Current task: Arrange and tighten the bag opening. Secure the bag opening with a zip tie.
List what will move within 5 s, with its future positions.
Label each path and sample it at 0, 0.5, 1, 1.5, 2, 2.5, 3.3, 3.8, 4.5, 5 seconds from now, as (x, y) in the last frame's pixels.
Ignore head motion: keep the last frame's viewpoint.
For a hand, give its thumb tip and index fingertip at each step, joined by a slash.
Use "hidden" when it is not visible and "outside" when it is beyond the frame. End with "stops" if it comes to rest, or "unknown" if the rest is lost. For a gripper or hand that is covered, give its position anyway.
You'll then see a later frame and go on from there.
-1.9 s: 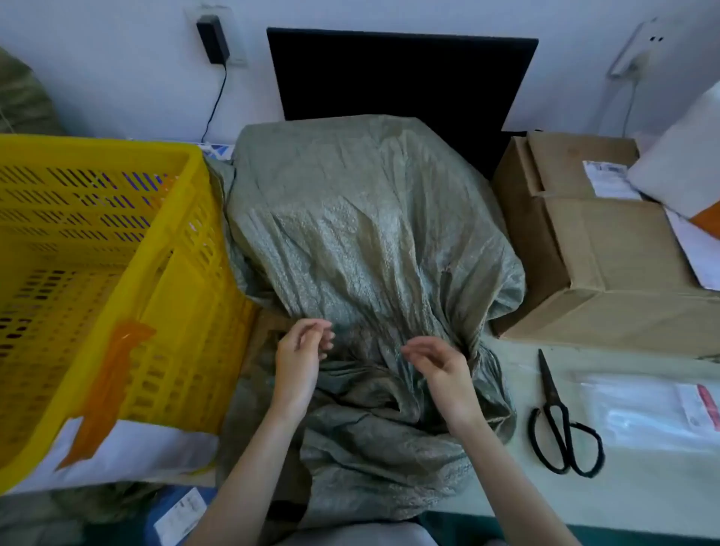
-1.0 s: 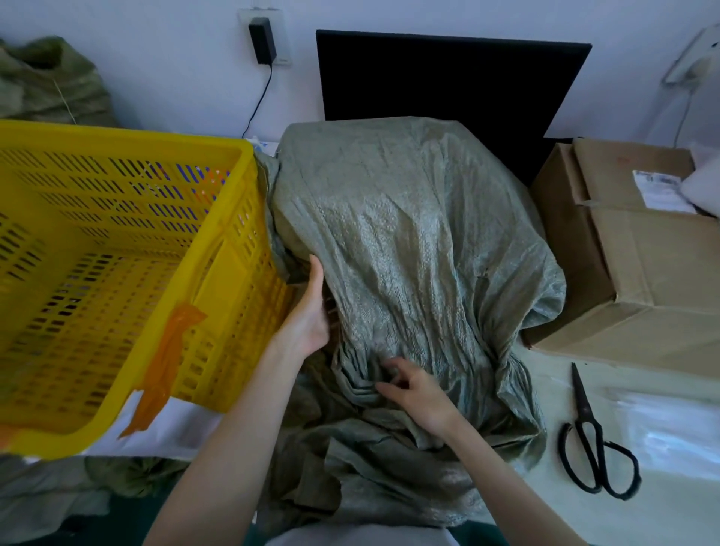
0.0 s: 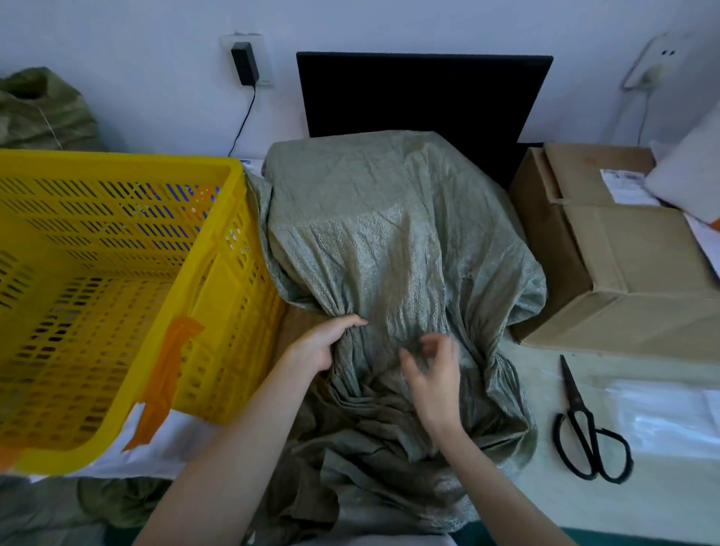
gray-green woven sack: (396, 287) (393, 282) (391, 278) (393, 275) (395, 275) (395, 278) (390, 276) (394, 271) stops
left hand: (377, 327)/(371, 341) (384, 290)/(384, 320) (396, 319)/(396, 329) (409, 301)/(396, 317) (432, 321)/(406, 331) (422, 316)/(407, 327) (449, 333)/(433, 335) (430, 332)/(450, 347) (435, 332)/(436, 346) (436, 334)/(435, 346)
right hand: (402, 351)/(418, 343) (381, 355)/(380, 357) (430, 345)/(430, 332) (417, 343)/(439, 312) (422, 358)/(447, 350) (423, 357)/(430, 333) (415, 378)/(407, 371) (514, 375)/(507, 366) (602, 393)/(594, 382) (614, 400)/(601, 387)

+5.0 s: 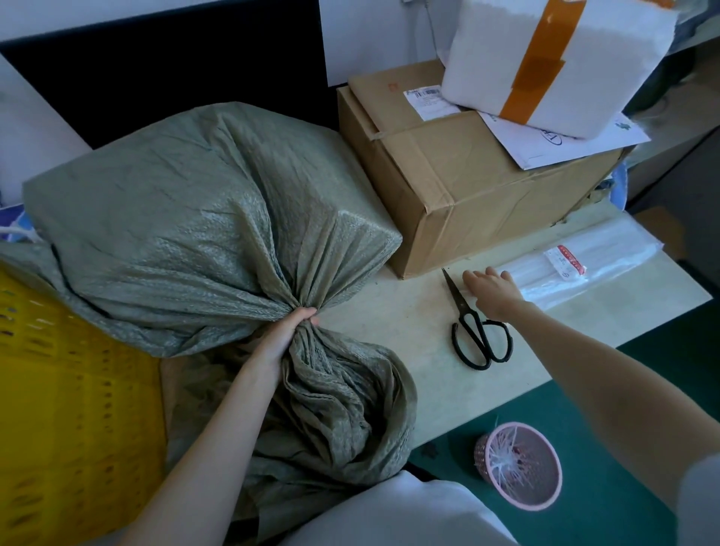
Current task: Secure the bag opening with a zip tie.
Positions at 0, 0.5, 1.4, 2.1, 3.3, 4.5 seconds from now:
white zip tie: hidden (464, 258) (349, 268) (387, 272) (316, 314) (184, 317)
left hand: (317, 310)/(319, 323) (316, 310)/(322, 322) (316, 313)/(317, 324) (315, 313)/(316, 328) (305, 316)/(297, 328) (191, 321)/(160, 328)
right hand: (486, 292)/(474, 286) (474, 263)/(467, 265) (358, 268)/(358, 280) (403, 296)/(399, 308) (318, 314)/(332, 315) (322, 292)/(333, 296)

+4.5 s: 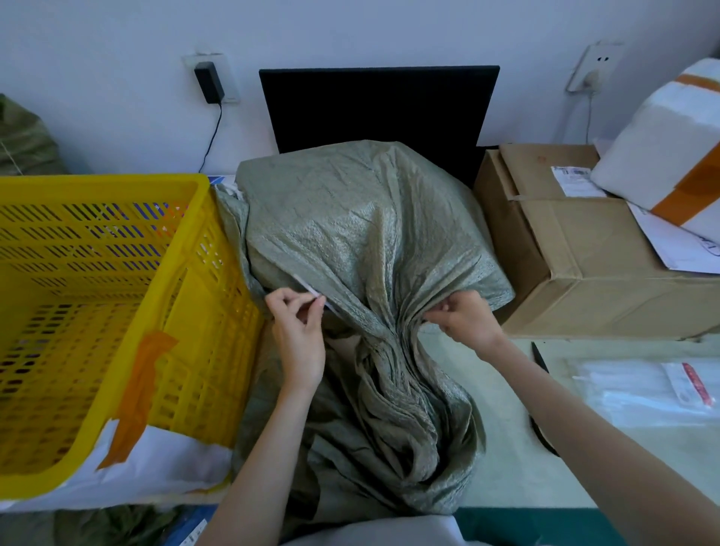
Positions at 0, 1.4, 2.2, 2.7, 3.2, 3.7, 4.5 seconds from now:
white zip tie: (315, 295) (364, 264) (393, 278) (392, 283) (390, 287) stops
left hand: (320, 300)/(300, 296) (358, 276)/(368, 279) (376, 278)/(380, 294) (379, 280)/(382, 294) (384, 281)/(387, 295) (387, 279)/(391, 283) (380, 285)/(384, 291)
right hand: (426, 317)/(435, 323) (401, 272)/(407, 277) (410, 275)/(409, 280) (401, 283)/(405, 281) (391, 288)/(399, 290) (408, 277)/(409, 293) (424, 272)/(424, 290)

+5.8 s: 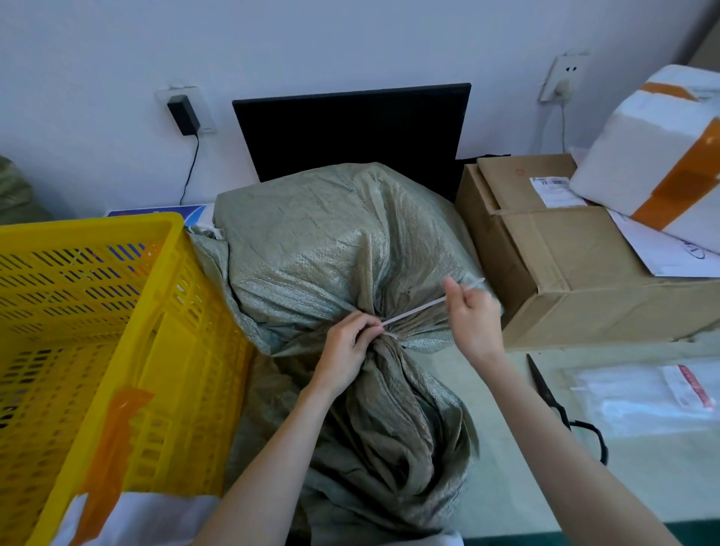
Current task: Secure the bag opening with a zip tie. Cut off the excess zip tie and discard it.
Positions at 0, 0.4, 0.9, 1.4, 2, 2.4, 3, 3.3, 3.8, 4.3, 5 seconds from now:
white zip tie: (391, 322) (393, 329) (388, 331) (390, 333) (388, 340) (386, 340) (385, 339) (384, 338) (377, 338) stops
black scissors: (559, 413) (559, 413) (559, 413) (559, 413) (559, 413) (557, 412) (554, 419) (532, 413) (474, 377) (429, 358) (418, 353)
left hand: (379, 324)/(383, 330) (379, 333)/(382, 328) (378, 335)/(382, 329) (381, 335)/(383, 329) (377, 344)/(380, 335) (377, 346)/(380, 336) (378, 347)/(382, 335) (378, 345)/(380, 336) (362, 330)/(368, 327) (327, 330)/(334, 327) (318, 340)/(323, 336)
right hand: (450, 279)/(459, 316) (472, 280)/(480, 322) (420, 289)/(423, 329) (430, 297)/(438, 336) (469, 371)/(465, 369) (546, 432)/(550, 419) (553, 443)/(566, 439) (535, 436)/(548, 432) (454, 401)/(488, 386) (426, 380)/(454, 354) (424, 374)/(448, 351)

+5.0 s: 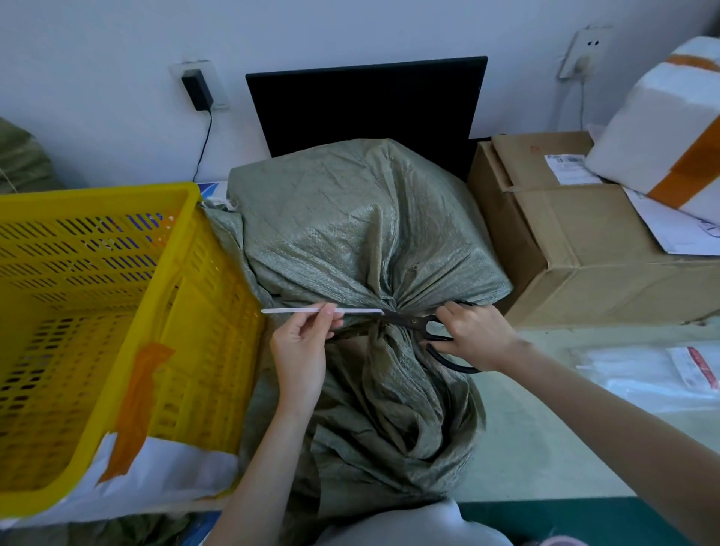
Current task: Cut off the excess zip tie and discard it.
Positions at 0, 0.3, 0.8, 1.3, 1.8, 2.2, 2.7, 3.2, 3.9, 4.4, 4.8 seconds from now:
white zip tie tail: hidden hidden (333, 317) (379, 327) (381, 327) (397, 329) (460, 370) outside outside hidden hidden
black scissors: (425, 326) (425, 328) (469, 345) (517, 381) (507, 374) (507, 367) (512, 378) stops
left hand: (329, 308)/(333, 304) (324, 310)/(332, 307) (323, 316)/(331, 313) (370, 325)/(380, 325) (371, 323)/(381, 325) (393, 324)/(405, 328) (464, 364)/(475, 377) (588, 464)/(595, 480) outside outside outside
right hand: (431, 347)/(455, 325) (426, 345)/(455, 330) (463, 350)/(492, 356) (517, 386)/(539, 398) (509, 375)/(528, 384) (512, 355)/(510, 342) (505, 422)/(500, 437) outside outside outside outside

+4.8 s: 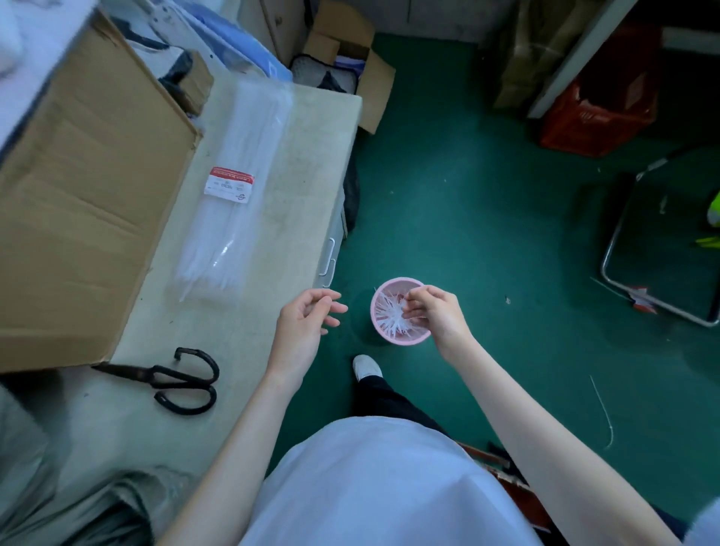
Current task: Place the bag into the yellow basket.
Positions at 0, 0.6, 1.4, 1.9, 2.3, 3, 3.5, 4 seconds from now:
gray-green woven sack: (62, 495) (62, 495) (62, 495) outside outside outside outside outside
left hand: (327, 299)/(340, 299) (136, 416)/(154, 404) outside outside outside outside outside outside
right hand: (412, 299)/(407, 302) (233, 323)/(226, 341) outside outside/(70, 520) (104, 542)/outside outside outside outside

